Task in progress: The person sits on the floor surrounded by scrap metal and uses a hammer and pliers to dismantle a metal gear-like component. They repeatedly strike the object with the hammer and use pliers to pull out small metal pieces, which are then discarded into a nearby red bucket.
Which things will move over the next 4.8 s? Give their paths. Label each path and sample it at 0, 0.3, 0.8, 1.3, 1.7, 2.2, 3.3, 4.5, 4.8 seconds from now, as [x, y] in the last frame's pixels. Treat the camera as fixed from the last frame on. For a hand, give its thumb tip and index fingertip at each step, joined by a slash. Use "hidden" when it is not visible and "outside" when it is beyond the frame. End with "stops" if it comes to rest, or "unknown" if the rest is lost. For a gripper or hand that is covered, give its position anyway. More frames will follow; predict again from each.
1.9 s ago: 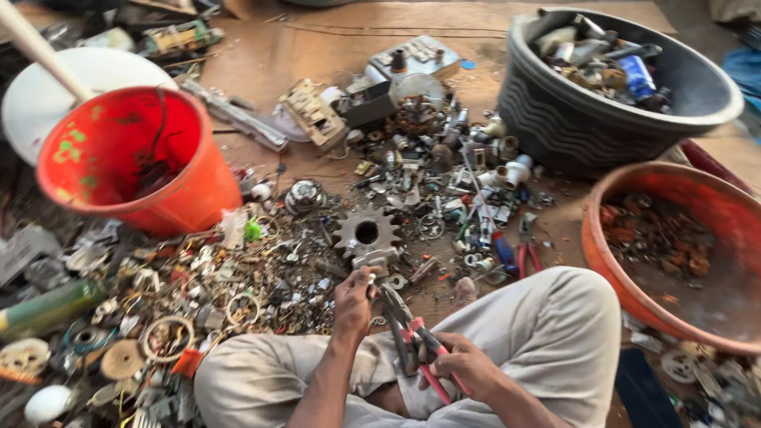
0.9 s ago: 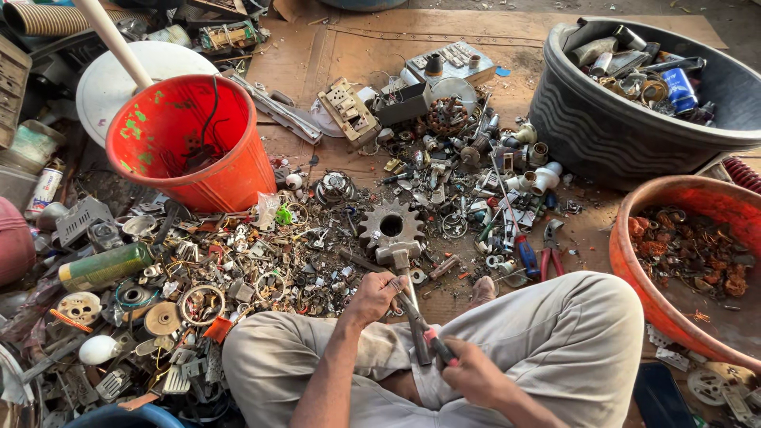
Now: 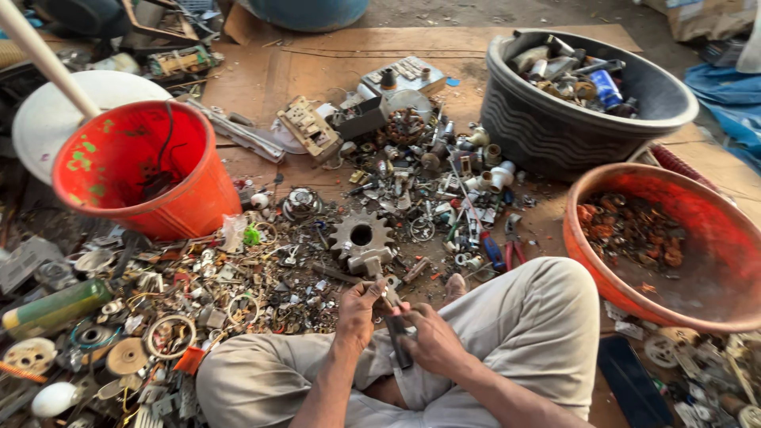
red-handled pliers: [402, 319] [409, 336] stops
small metal and white plastic fitting: [379, 287] [405, 302] [410, 302] [411, 299] [412, 300] [411, 299] [411, 299] [416, 304] [414, 307]
left hand: [380, 283]/[383, 288] [404, 294]/[404, 300] [405, 300]/[411, 298] [404, 298]/[410, 297] [404, 298]/[411, 297] [403, 296]/[409, 296] [404, 296]/[409, 296] [411, 301]/[407, 303] [406, 298]/[403, 312]
right hand: [402, 339]/[404, 315] [408, 299]/[407, 305] [419, 298]/[415, 305] [418, 300]/[415, 302] [419, 299]/[415, 302] [417, 303]/[415, 303] [419, 302]/[416, 299] [421, 305]/[417, 301] [418, 310]/[412, 304]

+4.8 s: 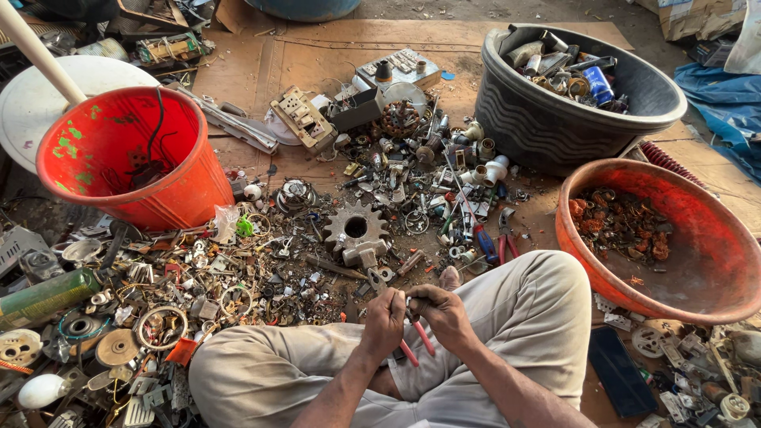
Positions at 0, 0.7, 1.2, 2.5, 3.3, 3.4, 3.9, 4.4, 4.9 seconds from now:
left hand: [401, 292]/[398, 305] [402, 288]/[401, 296] [401, 287]/[402, 295] [394, 287]/[403, 294] [402, 288]/[413, 295] [403, 289]/[414, 295] [396, 287]/[409, 292] [402, 290]/[410, 289] [356, 273]/[393, 276]
right hand: [413, 304]/[407, 298] [413, 297]/[409, 292] [411, 298]/[406, 295] [409, 298]/[409, 293] [413, 303]/[414, 288] [413, 305]/[412, 288] [410, 301]/[415, 283] [415, 295]/[424, 280] [445, 266]/[449, 259]

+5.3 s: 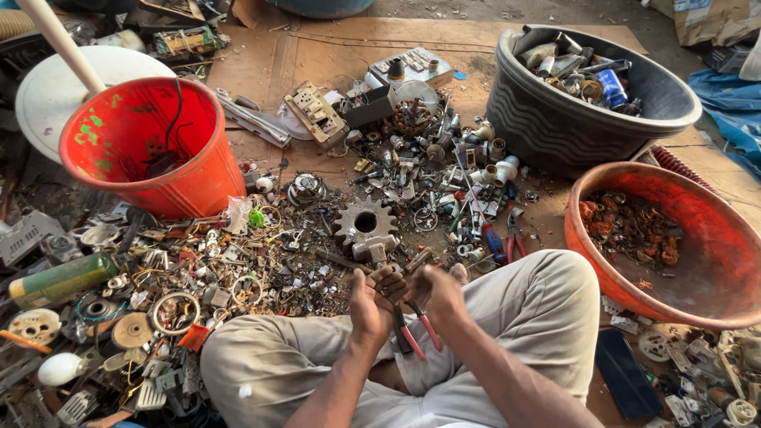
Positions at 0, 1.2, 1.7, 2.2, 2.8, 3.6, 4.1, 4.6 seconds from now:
thin metal ring with spokes: [426, 219] [426, 219] [418, 217] [388, 185] [181, 272] stops
small dark metal piece: hidden hidden hidden hidden hidden hidden [418, 212] [407, 199]
left hand: [354, 270]/[389, 270] [358, 245]/[364, 249] [343, 236]/[352, 236] stops
right hand: [426, 264]/[416, 271] [491, 191]/[482, 188] [413, 225]/[420, 226] [399, 190]/[397, 192] [429, 207]/[428, 206] [424, 206]/[431, 198] [416, 223]/[420, 210] [416, 205]/[407, 197]

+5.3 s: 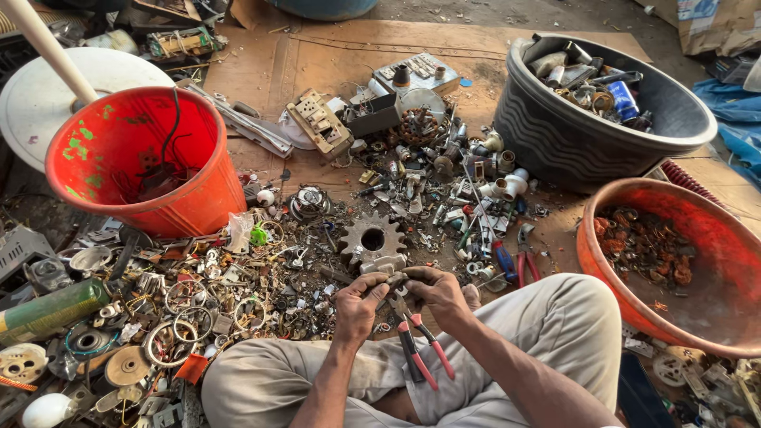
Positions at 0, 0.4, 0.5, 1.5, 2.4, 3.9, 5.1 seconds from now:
small dark metal piece: [395, 281] [388, 281] [372, 274] [318, 261] stops
left hand: [386, 286]/[388, 278] [378, 285]/[378, 283] [364, 278]/[364, 278] [313, 254]/[308, 249] [320, 250]/[315, 245] stops
right hand: [410, 284]/[404, 275] [403, 291]/[398, 278] [407, 286]/[402, 273] [442, 237]/[431, 236] [440, 228]/[438, 226] [427, 249]/[423, 250] [537, 205]/[529, 203]

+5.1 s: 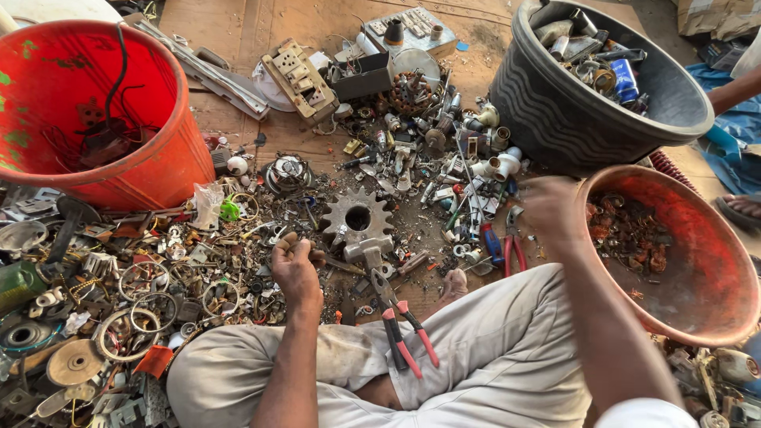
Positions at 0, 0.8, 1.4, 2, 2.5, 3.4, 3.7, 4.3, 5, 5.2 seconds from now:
left hand: [304, 241]/[295, 234] [304, 239]/[296, 232] [307, 243]/[297, 237] [307, 245]/[297, 239] [305, 246]/[296, 239] [335, 277]/[335, 277] [332, 285]/[332, 286] [349, 279]/[341, 271] [356, 275]/[339, 263] [356, 274]/[339, 263]
right hand: [542, 194]/[532, 190] [440, 219]/[440, 223] [508, 228]/[503, 221] [422, 280]/[419, 275] [396, 268]/[393, 252] [418, 262]/[407, 248] [409, 291]/[395, 275] [395, 298]/[385, 289] [424, 226]/[414, 210] [438, 203]/[435, 193]

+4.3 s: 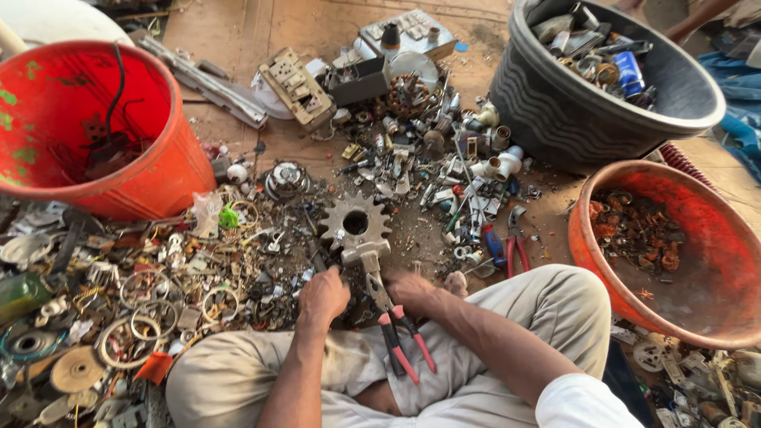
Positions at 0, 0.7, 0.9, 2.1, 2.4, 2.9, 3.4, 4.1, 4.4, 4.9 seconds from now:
steel hammer with dark grip: [377, 289] [377, 289] [377, 289] [377, 289] [377, 289] [375, 294] [399, 252] [367, 252] stops
white plastic electrical piece: hidden hidden hidden [326, 241] [300, 234] [328, 239] [332, 237] [329, 241] stops
left hand: [343, 281]/[336, 273] [350, 277]/[333, 265] [349, 276]/[333, 265] [318, 254]/[316, 249] [304, 246]/[302, 245] [323, 250]/[317, 247] [326, 245]/[325, 250] [319, 248]/[325, 255] stops
right hand: [391, 299]/[381, 290] [419, 226]/[409, 211] [433, 203]/[430, 193] [372, 295]/[374, 293] [368, 298]/[373, 301] [375, 277]/[368, 295] [382, 258]/[389, 249] [356, 260]/[366, 246] [362, 258]/[370, 249] [359, 262]/[368, 256]

